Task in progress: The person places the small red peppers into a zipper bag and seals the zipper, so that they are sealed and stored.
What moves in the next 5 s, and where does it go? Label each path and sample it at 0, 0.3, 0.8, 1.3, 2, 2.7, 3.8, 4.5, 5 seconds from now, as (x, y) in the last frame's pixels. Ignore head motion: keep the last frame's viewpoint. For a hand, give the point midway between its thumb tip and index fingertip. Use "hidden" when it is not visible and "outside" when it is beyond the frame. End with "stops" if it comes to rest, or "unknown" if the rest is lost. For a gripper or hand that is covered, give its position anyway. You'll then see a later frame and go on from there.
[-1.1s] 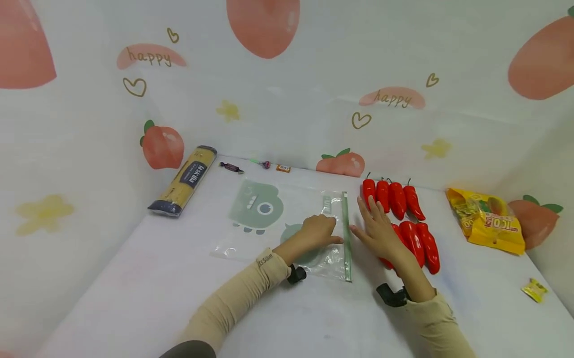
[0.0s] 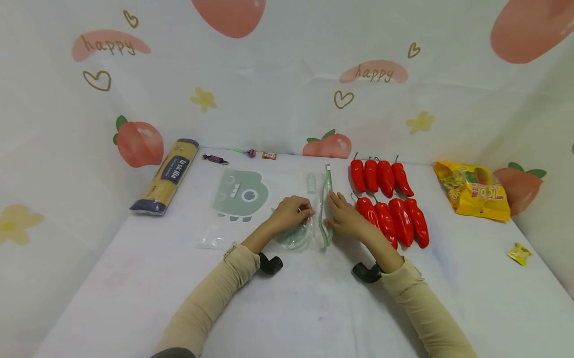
small red pepper: (369, 215) (369, 215) (367, 220) (365, 226) (338, 204) (299, 222) stops
small red pepper: (387, 224) (387, 224) (387, 224) (387, 224) (387, 224) (387, 224) (387, 224) (380, 231) (361, 227)
left hand: (311, 215) (301, 208) (302, 207) (302, 207) (306, 208) stops
right hand: (324, 210) (322, 213) (341, 195) (351, 200) (352, 186) (323, 211) (384, 195) (372, 209) (367, 201)

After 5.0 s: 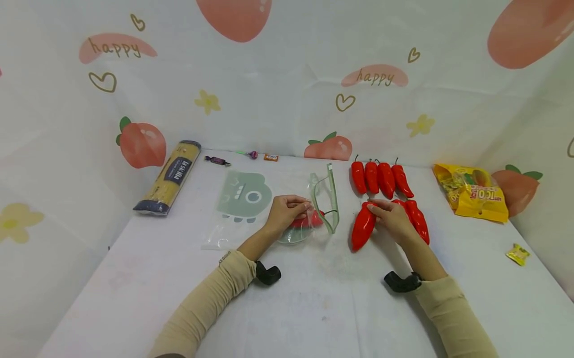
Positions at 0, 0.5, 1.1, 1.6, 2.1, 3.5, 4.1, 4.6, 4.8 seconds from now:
small red pepper: (363, 227) (343, 191) (315, 203) (312, 203) (291, 213) (270, 204) stops
small red pepper: (402, 217) (402, 217) (402, 217) (402, 217) (402, 217) (395, 226) (369, 219) (338, 191) (326, 196)
right hand: (369, 202) (362, 181) (333, 192) (338, 187) (326, 196) (389, 202) (372, 197) (359, 181) (346, 185)

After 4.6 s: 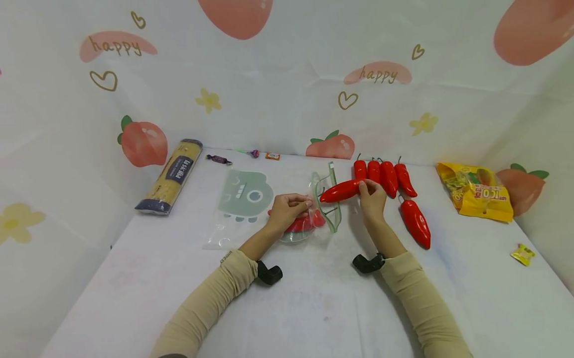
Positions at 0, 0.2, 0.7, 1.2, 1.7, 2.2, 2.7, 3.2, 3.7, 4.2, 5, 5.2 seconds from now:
small red pepper: (341, 191) (328, 196) (307, 208) stops
small red pepper: (415, 223) (415, 223) (415, 223) (415, 223) (415, 223) (414, 225) (401, 217) (354, 186) (325, 187) (307, 186) stops
right hand: (362, 181) (348, 184) (330, 197) (363, 190) (425, 189) (415, 205) (404, 193) (375, 172) (346, 182) (333, 182) (363, 159) (361, 161)

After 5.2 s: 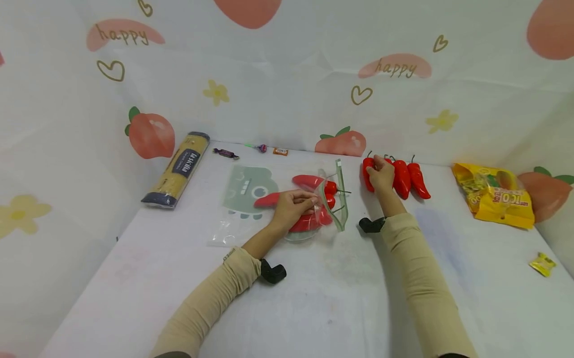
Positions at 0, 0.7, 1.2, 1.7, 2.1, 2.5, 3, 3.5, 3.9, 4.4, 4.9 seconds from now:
small red pepper: (368, 175) (364, 175) (364, 179) (354, 193) (344, 202) (321, 213) stops
small red pepper: (388, 176) (388, 176) (388, 176) (388, 176) (388, 176) (388, 176) (388, 176) (386, 176) (387, 176) (379, 179) (373, 178)
right hand: (372, 159) (363, 163) (369, 164) (369, 178) (363, 187) (342, 198) (383, 165) (388, 159) (388, 165) (382, 172) (379, 168)

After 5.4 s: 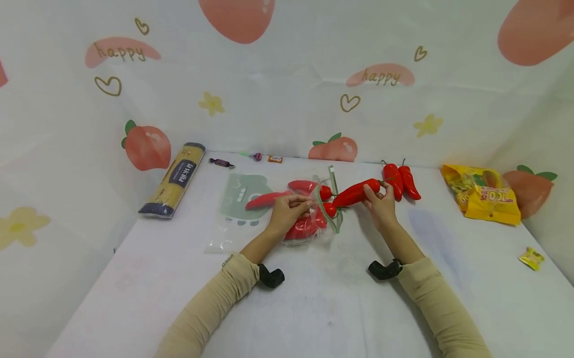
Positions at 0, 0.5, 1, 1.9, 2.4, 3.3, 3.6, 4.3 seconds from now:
small red pepper: (355, 194) (334, 197) (314, 201) (311, 202) (311, 202) (311, 202) (311, 202) hidden
small red pepper: (393, 181) (393, 181) (393, 181) (393, 181) (388, 181) (374, 185) (369, 186) (347, 198)
right hand: (369, 183) (358, 189) (342, 189) (391, 158) (395, 166) (377, 173) (378, 173) (366, 185)

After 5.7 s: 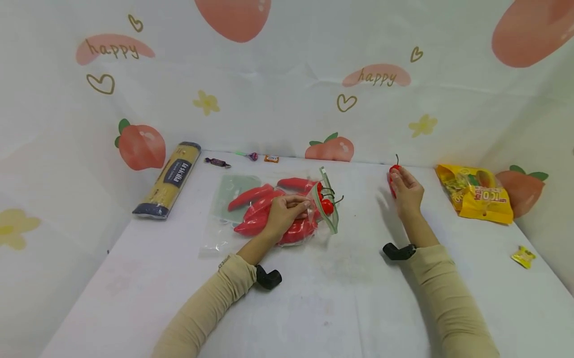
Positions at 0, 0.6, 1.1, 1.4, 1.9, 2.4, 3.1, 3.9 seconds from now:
small red pepper: (395, 181) (398, 183) (396, 182) (394, 179) (378, 183) (355, 190) (323, 204) (306, 203)
right hand: (395, 169) (413, 168) (402, 175) (401, 171) (386, 170) (372, 177) (341, 198) (335, 190)

